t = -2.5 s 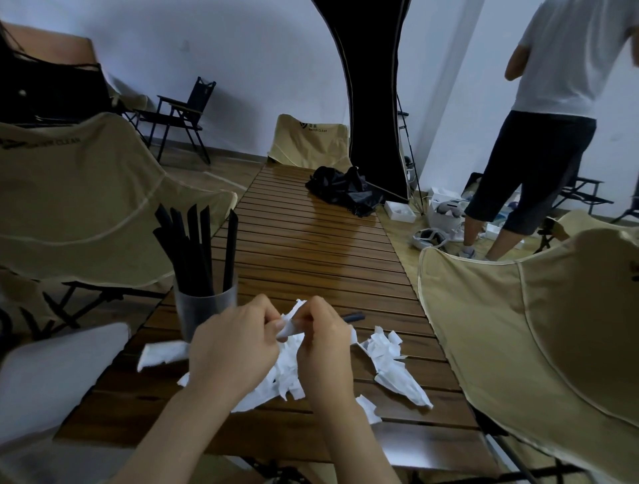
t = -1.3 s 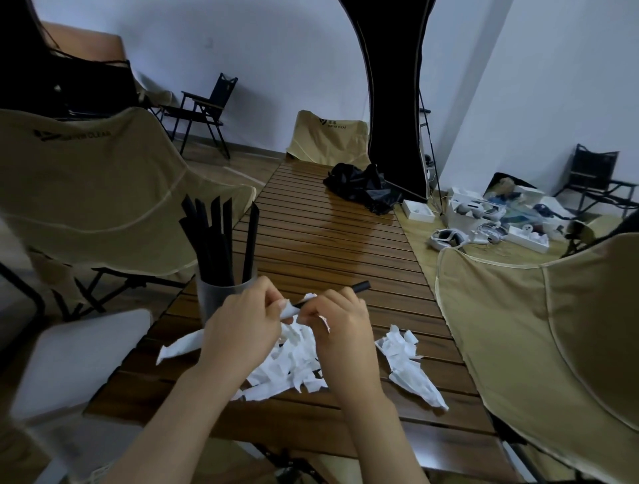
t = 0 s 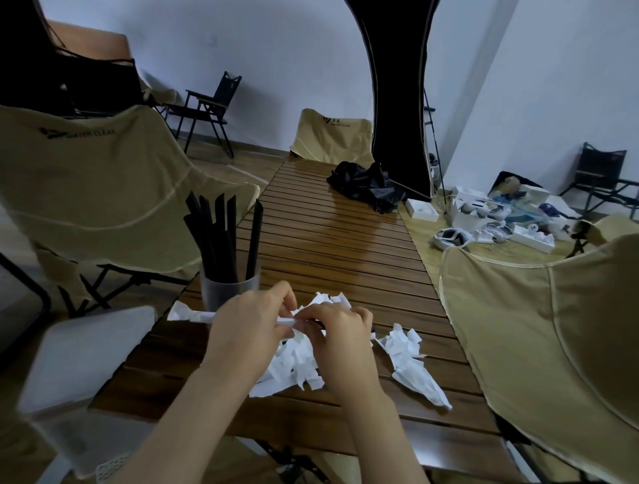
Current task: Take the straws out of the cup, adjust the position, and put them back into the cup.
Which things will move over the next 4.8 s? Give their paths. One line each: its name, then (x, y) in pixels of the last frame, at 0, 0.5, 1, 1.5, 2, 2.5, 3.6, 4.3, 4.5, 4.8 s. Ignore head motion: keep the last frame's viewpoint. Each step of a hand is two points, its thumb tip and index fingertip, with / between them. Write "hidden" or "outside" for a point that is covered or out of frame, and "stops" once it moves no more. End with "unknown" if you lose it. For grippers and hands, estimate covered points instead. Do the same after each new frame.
black straw: (287, 320) (293, 320) (302, 324) (305, 320) (312, 326) (316, 329) (333, 332) (340, 341) (337, 341) (344, 338)
white paper straw wrapper: (280, 320) (281, 316) (287, 318) (284, 314) (293, 325) (302, 328) (293, 326) (298, 331) (302, 336) (303, 336)
left hand: (299, 322)/(296, 302) (303, 316)/(296, 309) (311, 320)/(306, 312) (311, 317)/(298, 309) (302, 314)/(306, 314) (305, 306)/(307, 311) (326, 340)/(326, 341) (340, 356)/(325, 354) (331, 337)/(321, 320) (327, 329)/(327, 334)
right hand: (301, 317)/(292, 315) (315, 320)/(304, 325) (325, 323)/(313, 327) (316, 319)/(306, 323) (317, 320)/(308, 324) (333, 326)/(315, 329) (352, 338)/(337, 332) (352, 334)/(344, 336) (340, 333)/(331, 337) (351, 333)/(337, 332)

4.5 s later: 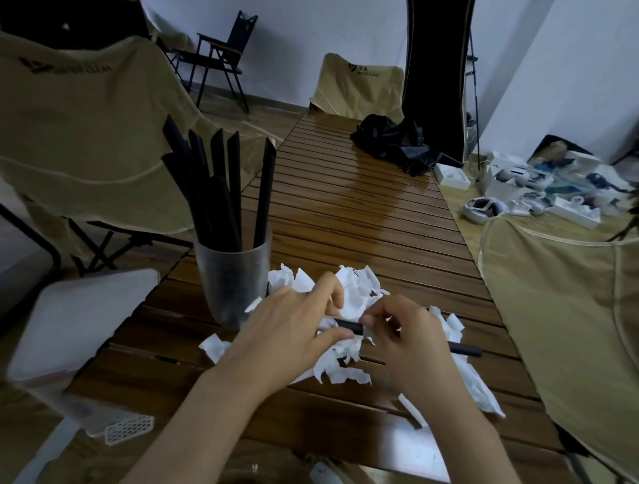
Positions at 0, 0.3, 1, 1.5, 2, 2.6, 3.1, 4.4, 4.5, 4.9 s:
black straw: (367, 330) (376, 327) (363, 288) (383, 293) (337, 295) (361, 309) (377, 312) (372, 298) (371, 293) (340, 270)
white paper straw wrapper: (323, 321) (324, 321) (308, 304) (321, 309) (305, 306) (337, 316) (336, 322) (337, 315) (335, 312) (330, 313)
left hand: (361, 327)/(349, 304) (355, 315)/(354, 319) (336, 293)/(334, 298) (349, 299)/(348, 310) (326, 299)/(326, 292) (338, 301)/(343, 325) (341, 303)/(349, 330) (338, 289)/(351, 310) (335, 285)/(347, 308) (315, 267)/(318, 295)
right hand: (370, 319)/(360, 324) (384, 320)/(368, 319) (370, 312)/(365, 315) (373, 321)/(357, 312) (387, 319)/(379, 301) (353, 311)/(350, 312) (359, 310)/(347, 317) (361, 302)/(345, 310) (357, 303)/(343, 311) (344, 324)/(334, 332)

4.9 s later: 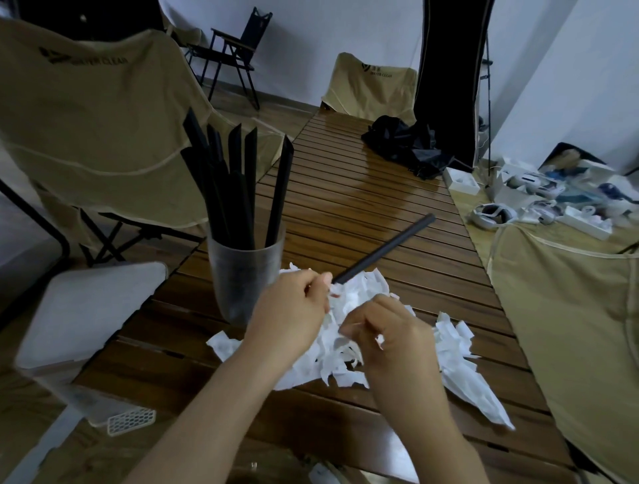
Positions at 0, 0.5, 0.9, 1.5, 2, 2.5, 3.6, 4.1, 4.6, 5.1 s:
translucent plastic cup: (245, 274) (245, 274) (245, 274) (245, 274) (245, 274) (245, 274) (245, 280) (246, 281) (266, 294) (313, 306)
black straw: (351, 272) (394, 300) (423, 257) (365, 223) (352, 222) (354, 212) (239, 147) hidden hidden hidden
white paper straw wrapper: (340, 316) (334, 316) (357, 322) (372, 319) (391, 317) (397, 314) hidden hidden hidden hidden
left hand: (326, 268)/(328, 297) (358, 311)/(360, 306) (368, 291)/(372, 274) (383, 279)/(399, 275) (379, 270)/(399, 272) (367, 265)/(382, 259) (247, 175)/(237, 158) (271, 204)/(183, 99) (265, 235)/(268, 216) (323, 257)/(318, 228)
right hand: (354, 327)/(344, 336) (367, 311)/(365, 303) (377, 300)/(370, 290) (375, 300)/(376, 308) (401, 295)/(396, 306) (402, 312)/(399, 304) (249, 266)/(245, 222) (257, 270)/(249, 230) (300, 282)/(282, 273) (324, 294)/(345, 273)

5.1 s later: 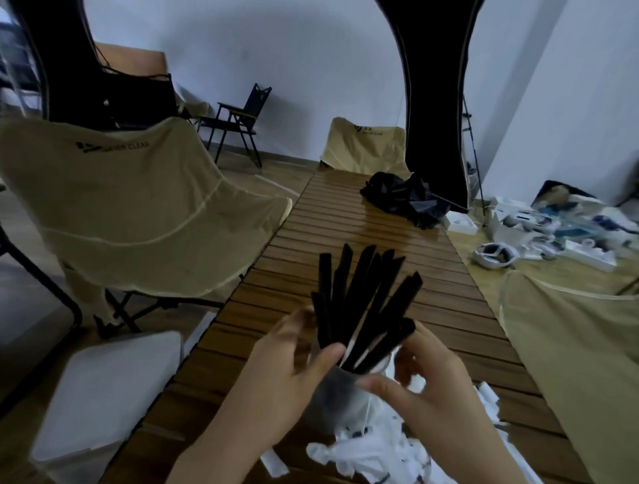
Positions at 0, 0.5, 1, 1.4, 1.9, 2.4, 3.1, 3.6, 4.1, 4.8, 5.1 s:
black straw: hidden hidden (376, 337) (433, 302) (475, 294) (423, 297) (511, 316) (427, 302) (379, 355) stops
black straw: hidden hidden hidden hidden hidden hidden hidden hidden (375, 322) (438, 281) (481, 293)
left hand: (348, 343)/(341, 314) (359, 361)/(342, 309) (351, 345)/(334, 309) (348, 344)/(332, 305) (343, 347)/(336, 315) (339, 346)/(327, 302) (337, 344)/(331, 320) (335, 339)/(321, 308) (336, 331)/(326, 311) (330, 335)/(326, 326) (327, 336)/(325, 325)
right hand: (352, 381)/(369, 355) (355, 338)/(352, 319) (373, 343)/(358, 322) (426, 313)/(437, 313) (465, 335)/(528, 259) (435, 328)/(468, 295) (436, 307)/(411, 323) (382, 334)/(372, 323) (376, 351)/(383, 296) (429, 350)/(415, 274) (451, 328)/(497, 264)

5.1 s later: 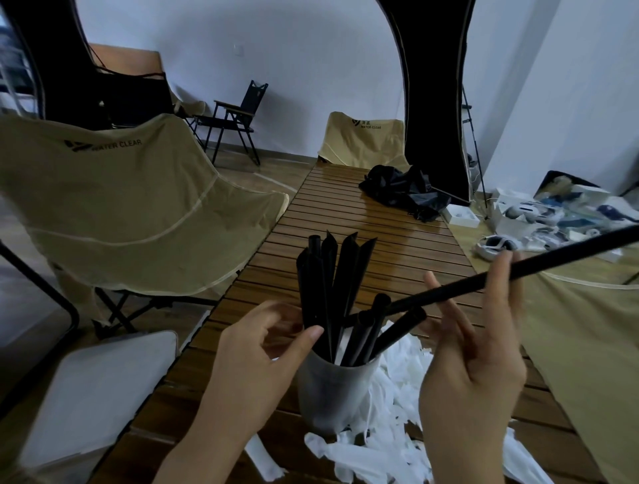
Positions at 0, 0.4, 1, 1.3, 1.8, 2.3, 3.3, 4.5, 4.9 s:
black straw: (484, 280) (429, 302) (432, 290) (479, 307) (380, 349) (372, 348) hidden hidden hidden
black straw: hidden hidden hidden hidden hidden hidden hidden (382, 306) (410, 300)
left hand: (319, 331)/(318, 319) (317, 333)/(316, 322) (320, 331)/(316, 321) (319, 331)/(318, 317) (320, 335)/(312, 291) (331, 333)/(316, 274) (349, 353)/(320, 276) (340, 346)/(320, 281) (341, 346)/(320, 286)
right hand: (452, 320)/(501, 248) (423, 322)/(459, 268) (400, 305)/(398, 291) (442, 300)/(416, 287) (369, 346)/(365, 304) (335, 345)/(350, 314) (375, 320)/(426, 268) (394, 308)/(377, 277) unknown

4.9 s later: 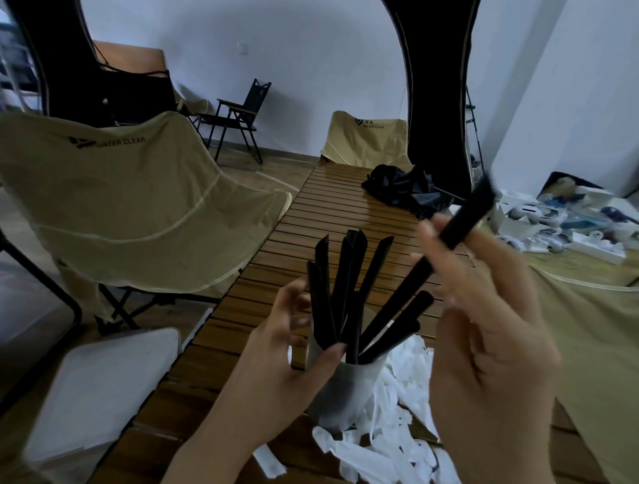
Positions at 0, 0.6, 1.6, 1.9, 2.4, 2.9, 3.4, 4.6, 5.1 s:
black straw: (414, 299) (449, 291) (458, 282) (433, 301) (428, 304) (368, 331) (368, 331) hidden hidden
black straw: hidden hidden hidden hidden hidden hidden hidden (509, 294) (469, 308)
left hand: (345, 344)/(325, 284) (345, 347)/(332, 292) (336, 346)/(327, 293) (354, 356)/(330, 288) (369, 372)/(328, 284) (366, 366)/(332, 293) (367, 361)/(337, 292) (349, 353)/(325, 290) (342, 349)/(328, 290)

